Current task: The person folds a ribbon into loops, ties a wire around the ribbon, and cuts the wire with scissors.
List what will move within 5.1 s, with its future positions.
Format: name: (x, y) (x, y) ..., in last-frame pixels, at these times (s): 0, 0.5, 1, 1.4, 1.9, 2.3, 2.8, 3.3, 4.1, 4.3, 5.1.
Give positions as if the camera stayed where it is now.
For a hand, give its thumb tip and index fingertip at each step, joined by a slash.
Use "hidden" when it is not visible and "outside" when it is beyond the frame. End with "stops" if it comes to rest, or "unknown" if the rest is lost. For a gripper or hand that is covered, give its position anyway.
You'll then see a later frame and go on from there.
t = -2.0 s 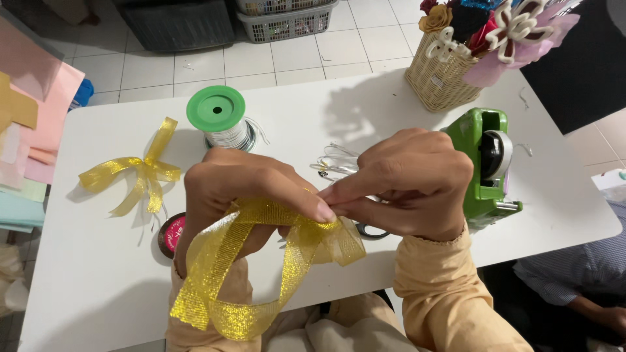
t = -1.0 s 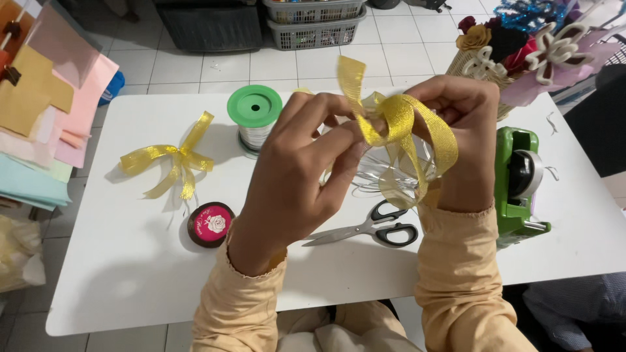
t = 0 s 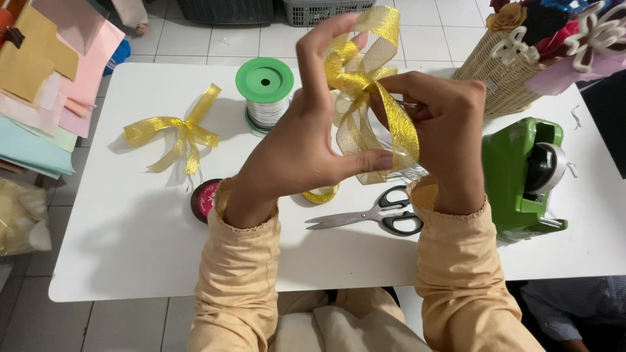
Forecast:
gold ribbon bow: (370, 86) (376, 116) (409, 109) (420, 132) (441, 135) (469, 181) (409, 87) (390, 83) (399, 108) (407, 84) (410, 82)
silver wire tie: (403, 103) (413, 111) (440, 100) hidden hidden hidden (438, 92) hidden hidden hidden hidden
left hand: (395, 153)/(343, 23) (306, 80)/(291, 9) (341, 192)/(340, 109) (343, 171)/(306, 60) (345, 119)/(349, 112) (375, 133)/(370, 125) (376, 109)/(377, 92) (440, 141)/(415, 141) (347, 117)/(304, 66) (366, 119)/(295, 70) (386, 110)/(387, 79)
right hand: (395, 91)/(380, 94) (378, 109)/(378, 109) (416, 98)/(421, 99) (428, 110)/(429, 110) (451, 127)/(442, 122) (487, 161)/(472, 155) (405, 86)/(406, 86) (397, 90)/(406, 94) (404, 102)/(404, 87) (415, 79)/(419, 64) (430, 67)/(425, 67)

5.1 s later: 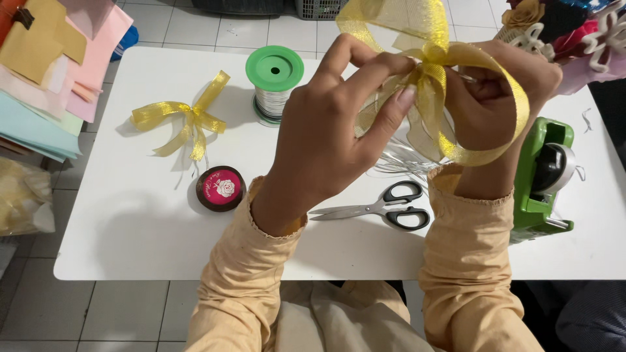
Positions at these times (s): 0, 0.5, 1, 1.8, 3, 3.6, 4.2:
gold ribbon bow: (430, 68) (405, 90) (412, 99) (436, 106) (389, 143) (307, 145) (374, 108)
silver wire tie: hidden (444, 96) (444, 100) (472, 100) (437, 131) (410, 124) (396, 94)
left hand: (407, 93)/(409, 62) (402, 191)/(428, 57) (419, 118)/(352, 12) (429, 121)/(454, 58) (400, 159)/(413, 147) (311, 152)/(308, 139) (375, 128)/(384, 113)
right hand: (449, 56)/(444, 56) (414, 84)/(414, 78) (414, 99)/(415, 89) (440, 81)/(449, 90) (457, 114)/(466, 109) (491, 92)/(507, 92) (397, 99)/(404, 108)

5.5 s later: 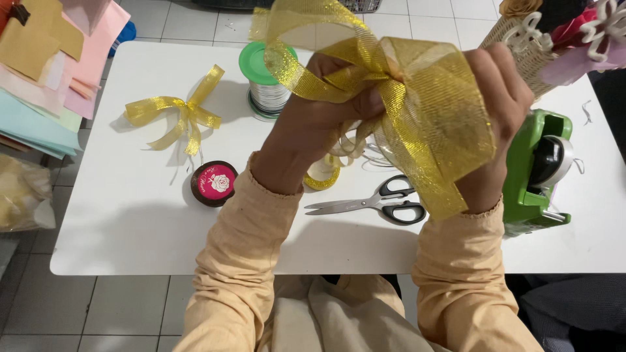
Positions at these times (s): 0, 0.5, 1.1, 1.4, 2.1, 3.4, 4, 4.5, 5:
gold ribbon bow: (391, 88) (370, 102) (367, 102) (368, 108) (389, 156) (380, 118) (378, 114) (390, 140) (400, 223)
silver wire tie: hidden hidden (420, 92) (472, 111) hidden (427, 84) (405, 99) (423, 117) (414, 130)
left hand: (388, 96)/(394, 80) (364, 105)/(372, 98) (377, 101)/(378, 101) (392, 121)/(378, 101) (361, 125)/(364, 145) (380, 116)/(371, 97) (378, 115)/(378, 95) (389, 144)/(390, 118) (390, 167)/(384, 190)
right hand: (449, 69)/(451, 98) (421, 88)/(409, 107) (426, 85)/(434, 95) (414, 101)/(433, 113) (395, 158)/(403, 152) (428, 106)/(440, 103) (414, 110)/(409, 107) (418, 134)/(414, 125) (410, 177)/(400, 179)

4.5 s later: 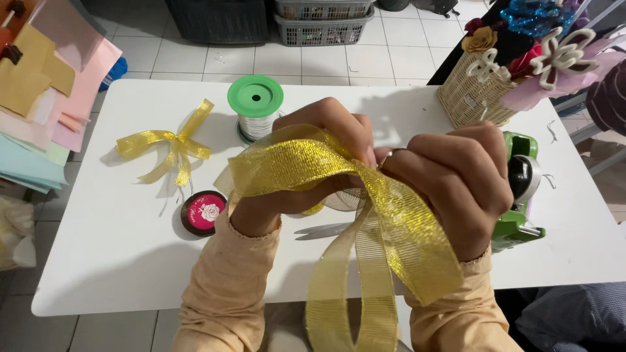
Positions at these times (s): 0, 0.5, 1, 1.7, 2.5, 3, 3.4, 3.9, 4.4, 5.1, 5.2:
gold ribbon bow: (362, 174) (381, 246) (359, 149) (363, 156) (366, 101) (377, 157) (357, 172) (373, 125) (375, 119) (359, 140) (362, 140)
silver wire tie: (388, 154) (385, 162) (382, 169) (385, 184) (391, 92) hidden hidden hidden hidden hidden hidden
left hand: (358, 180)/(360, 155) (369, 194)/(364, 216) (355, 146)/(349, 120) (366, 158)/(360, 131) (355, 118)/(351, 102) (317, 105)/(316, 105) (346, 140)/(337, 126) (270, 79)/(275, 78) (325, 125)/(343, 94) (352, 154)/(352, 149) (357, 154)/(356, 149)
right hand: (387, 167)/(384, 158) (388, 203)/(380, 204) (432, 128)/(427, 140) (388, 143)/(383, 151) (413, 87)/(416, 96) (407, 144)/(389, 133) (370, 125)/(380, 130) (416, 120)/(397, 110) (372, 123)/(383, 117) (376, 104)/(381, 122) (379, 109)/(385, 122)

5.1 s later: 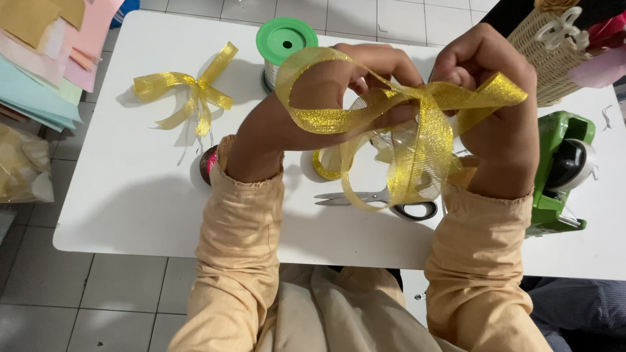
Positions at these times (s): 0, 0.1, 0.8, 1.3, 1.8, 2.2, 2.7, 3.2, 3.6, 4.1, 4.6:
gold ribbon bow: (423, 100) (425, 100) (360, 47) (379, 77) (399, 93) (420, 83) (421, 79) (442, 82) (487, 28) (476, 35) (431, 62)
silver wire tie: hidden hidden (378, 63) (392, 104) (400, 124) (420, 129) (409, 133) (423, 139) (462, 88) (453, 95) (419, 124)
left hand: (424, 114)/(417, 108) (424, 115)/(420, 110) (317, 25)/(316, 34) (358, 85)/(361, 87) (344, 102)/(362, 88) (410, 90)/(402, 105) (398, 90)/(372, 98) (425, 98)/(402, 104) (387, 15)/(388, 21) (368, 3)/outside outside
right hand: (447, 58)/(445, 81) (453, 62)/(451, 81) (490, 13)/(468, 2) (448, 26)/(455, 31) (484, 42)/(484, 31) (501, 30)/(501, 37) (514, 71)/(468, 31) (422, 80)/(437, 67) (536, 3)/(538, 27) outside/(518, 43) (463, 44)/(458, 53)

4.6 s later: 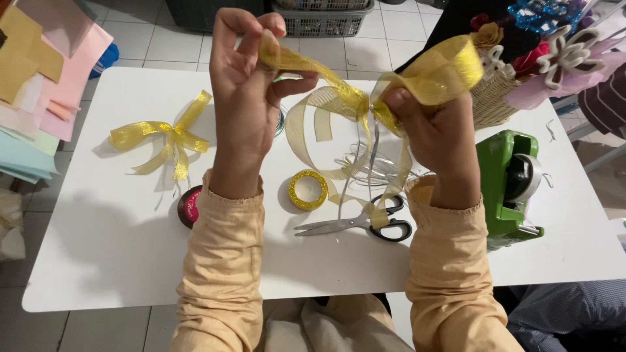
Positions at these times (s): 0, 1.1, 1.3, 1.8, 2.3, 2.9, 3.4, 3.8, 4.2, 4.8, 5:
gold ribbon bow: (372, 104) (325, 64) (326, 71) (338, 80) (336, 78) (322, 73) (332, 77) (332, 70) (328, 70) (323, 71) (328, 77)
silver wire tie: (370, 156) (373, 122) (379, 131) (374, 98) (394, 90) (353, 74) (373, 109) (374, 119) hidden hidden hidden
left hand: (281, 41)/(260, 35) (315, 57)/(314, 65) (317, 59)/(317, 59) (322, 65)/(311, 80) (331, 78)/(329, 80) (312, 71)/(304, 81) (322, 72)/(317, 90) (317, 69)/(306, 87) (305, 60)/(300, 88) (302, 58)/(293, 91) (312, 71)/(316, 90)
right hand: (398, 87)/(396, 94) (384, 84)/(397, 90) (376, 105)/(392, 115) (398, 110)/(428, 96) (418, 91)/(428, 82) (393, 82)/(392, 78) (389, 92)/(406, 101) (389, 99)/(401, 115) (383, 101)/(393, 114) (381, 99)/(410, 92) (400, 89)/(412, 66)

